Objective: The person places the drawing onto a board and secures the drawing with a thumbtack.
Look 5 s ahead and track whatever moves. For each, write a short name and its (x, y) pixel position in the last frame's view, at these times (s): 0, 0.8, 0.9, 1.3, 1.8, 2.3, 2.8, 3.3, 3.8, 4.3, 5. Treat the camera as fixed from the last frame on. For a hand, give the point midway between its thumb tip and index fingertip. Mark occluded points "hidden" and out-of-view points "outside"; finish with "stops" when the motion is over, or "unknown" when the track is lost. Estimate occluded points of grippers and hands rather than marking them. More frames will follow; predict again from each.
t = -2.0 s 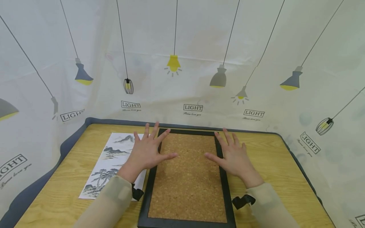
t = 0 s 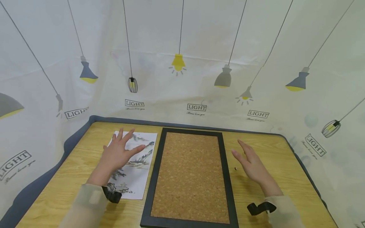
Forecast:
ink landscape drawing on white paper: (128, 162) (128, 162) (128, 162) (128, 162) (128, 162) (125, 160) (124, 159) (124, 159) (117, 153) (127, 146) (151, 148)
small metal thumbtack: (236, 169) (236, 169) (236, 169) (236, 169) (236, 168) (236, 167) (237, 167) (238, 165) (238, 162) (239, 154) (237, 147)
left hand: (141, 136) (126, 141) (124, 141) (116, 145) (114, 151) (111, 154) (112, 156) (107, 155) (102, 148) (110, 144) (132, 143)
right hand: (234, 143) (235, 148) (234, 149) (233, 158) (233, 163) (233, 166) (235, 165) (236, 163) (236, 159) (238, 151) (235, 143)

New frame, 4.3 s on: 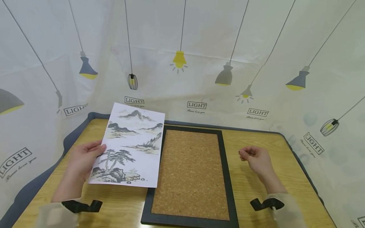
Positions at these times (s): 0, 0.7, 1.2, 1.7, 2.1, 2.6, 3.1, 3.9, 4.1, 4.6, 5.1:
ink landscape drawing on white paper: (131, 144) (154, 146) (169, 147) (185, 155) (189, 158) (193, 163) stops
small metal thumbtack: (240, 152) (237, 145) (235, 142) (234, 141) (234, 140) (224, 132) (211, 132) (200, 134) (198, 135) stops
left hand: (110, 142) (132, 141) (148, 142) (165, 149) (170, 151) (173, 154) (172, 156) (172, 159) stops
right hand: (237, 149) (235, 141) (234, 140) (233, 139) (233, 138) (223, 132) (211, 131) (199, 134) (199, 134) (200, 135) (197, 134)

